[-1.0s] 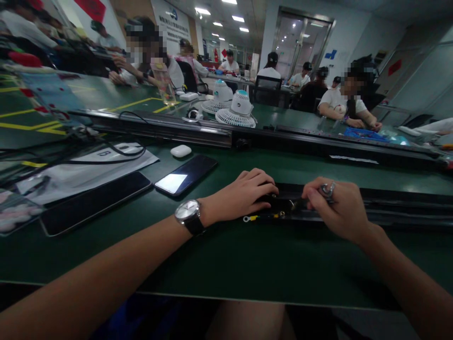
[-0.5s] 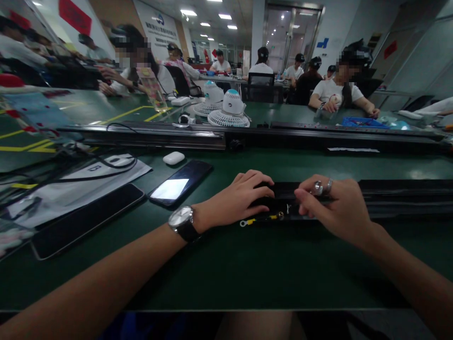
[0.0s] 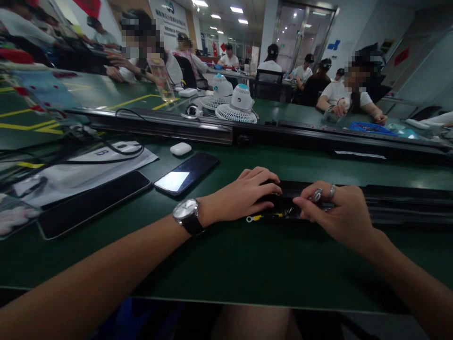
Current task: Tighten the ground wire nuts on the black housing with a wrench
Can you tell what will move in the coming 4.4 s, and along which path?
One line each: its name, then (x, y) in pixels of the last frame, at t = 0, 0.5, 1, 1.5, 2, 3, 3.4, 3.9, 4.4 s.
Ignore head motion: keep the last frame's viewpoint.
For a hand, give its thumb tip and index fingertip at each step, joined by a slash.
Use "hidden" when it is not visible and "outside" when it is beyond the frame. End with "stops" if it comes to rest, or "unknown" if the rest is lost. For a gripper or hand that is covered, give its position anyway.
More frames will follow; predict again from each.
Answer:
small steel wrench: (305, 202) (315, 199) (314, 197) (316, 196) (316, 200) (324, 196) (320, 194) (336, 189) (330, 187)
left hand: (271, 205)/(282, 196) (270, 200)/(275, 191) (278, 208)/(280, 198) (274, 204)/(278, 198) (273, 197)/(270, 199) (277, 200)/(277, 200) (277, 186)/(281, 186) (279, 194)/(281, 195) (281, 195)/(281, 196)
right hand: (295, 202)/(301, 205) (313, 193)/(311, 201) (314, 190)/(311, 200) (314, 188)/(312, 198) (309, 194)/(312, 200) (318, 184)/(321, 198) (313, 185)/(317, 197) (323, 181)/(317, 194) (320, 174)/(316, 194)

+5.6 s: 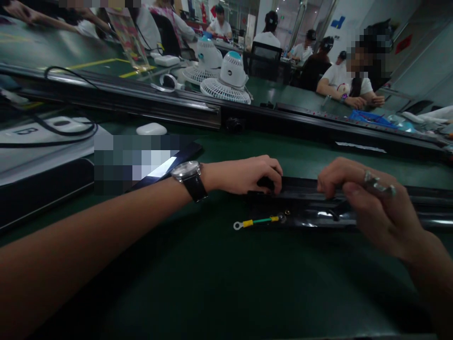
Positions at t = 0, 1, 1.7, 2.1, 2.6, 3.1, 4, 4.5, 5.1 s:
small steel wrench: (352, 196) (332, 180) (356, 192) (352, 194) (357, 195) (360, 199) (353, 200) (352, 200) (332, 206)
left hand: (270, 196)/(277, 197) (272, 193)/(274, 197) (289, 214)/(291, 211) (288, 217)/(282, 212) (285, 216)/(283, 215) (279, 217)/(280, 215) (279, 220)/(279, 218) (275, 213)/(287, 209) (274, 219)/(284, 183)
right hand: (341, 186)/(330, 203) (320, 172)/(320, 193) (346, 179)/(343, 200) (343, 185)/(343, 202) (351, 185)/(342, 203) (352, 193)/(339, 207) (344, 193)/(336, 207) (343, 189)/(337, 207) (319, 200)/(328, 218)

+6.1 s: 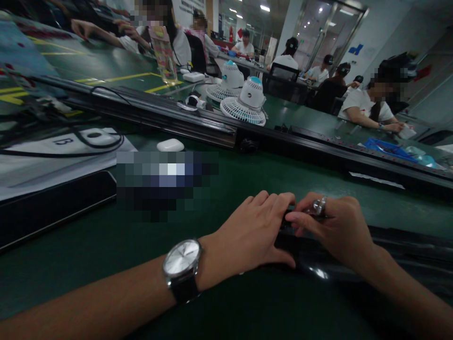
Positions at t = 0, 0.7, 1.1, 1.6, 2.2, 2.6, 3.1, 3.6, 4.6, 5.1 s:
small steel wrench: (308, 216) (312, 207) (297, 213) (305, 215) (309, 222) (311, 215) (315, 217) (308, 219) (309, 210) (310, 219)
left hand: (295, 271)/(293, 217) (296, 271)/(295, 205) (285, 252)/(297, 208) (283, 250)/(300, 195) (289, 258)/(303, 200) (294, 266)/(304, 203) (293, 264)/(305, 201) (293, 260)/(304, 202) (291, 264)/(303, 200) (291, 269)/(305, 198)
right hand: (285, 215)/(296, 220) (295, 203)/(301, 212) (292, 221)/(294, 220) (295, 219)/(294, 224) (298, 225)/(291, 230) (298, 222)/(293, 224) (303, 221)/(297, 222) (295, 225)/(293, 229) (298, 214)/(294, 219) (300, 223)/(291, 226)

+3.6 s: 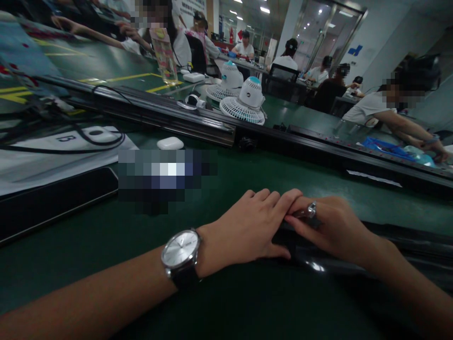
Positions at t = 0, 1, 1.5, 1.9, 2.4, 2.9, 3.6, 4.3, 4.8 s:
small steel wrench: (304, 214) (304, 205) (305, 214) (305, 211) (303, 212) (309, 203) (298, 214) stops
right hand: (291, 220)/(289, 224) (294, 210)/(291, 214) (295, 217)/(287, 221) (293, 217)/(290, 219) (290, 217)/(283, 220) (299, 213)/(296, 216) (285, 218)/(285, 222) (291, 216)/(288, 219) (289, 218)/(285, 222)

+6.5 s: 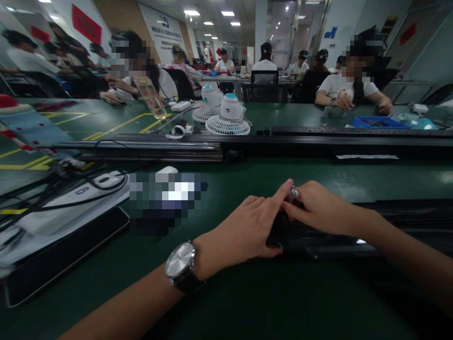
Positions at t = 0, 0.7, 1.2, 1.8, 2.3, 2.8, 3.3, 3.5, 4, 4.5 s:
small steel wrench: (290, 200) (287, 206) (285, 210) (289, 202) (287, 203) (284, 207) (288, 199) (284, 201) (283, 202) (286, 219)
left hand: (280, 251)/(288, 182) (273, 245)/(288, 184) (278, 252)/(289, 183) (287, 255)/(284, 178) (283, 259)/(285, 181) (284, 254)/(286, 180) (282, 249)/(288, 179) (280, 246)/(282, 177) (286, 259)/(282, 181) (279, 250)/(285, 179)
right hand: (280, 205)/(292, 218) (274, 211)/(284, 224) (274, 216)/(279, 228) (276, 207)/(286, 222) (272, 210)/(282, 223) (273, 213)/(274, 223) (282, 207)/(290, 214) (278, 205)/(286, 213) (274, 208)/(280, 213) (283, 220)/(275, 227)

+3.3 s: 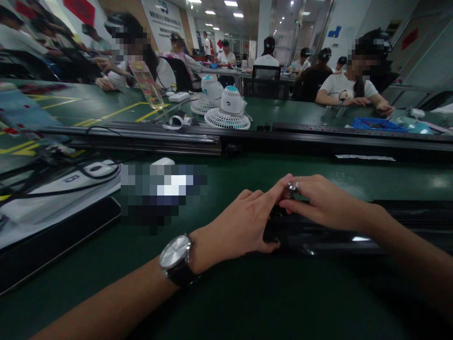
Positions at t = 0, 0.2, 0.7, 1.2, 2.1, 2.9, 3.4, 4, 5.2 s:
small steel wrench: (287, 195) (284, 197) (282, 198) (284, 215) (282, 200) (284, 199) (281, 204) (285, 203) (284, 202)
left hand: (279, 245)/(288, 175) (277, 242)/(283, 173) (283, 255)/(283, 176) (276, 245)/(286, 175) (283, 253)/(283, 175) (282, 253)/(284, 179) (284, 253)/(284, 178) (282, 252)/(283, 178) (283, 249)/(285, 177)
right hand: (281, 203)/(289, 211) (277, 201)/(285, 209) (272, 204)/(278, 209) (281, 216)/(273, 223) (274, 203)/(279, 207) (277, 206)/(284, 206) (270, 210)/(277, 210) (279, 212)/(281, 209) (278, 206)/(279, 207)

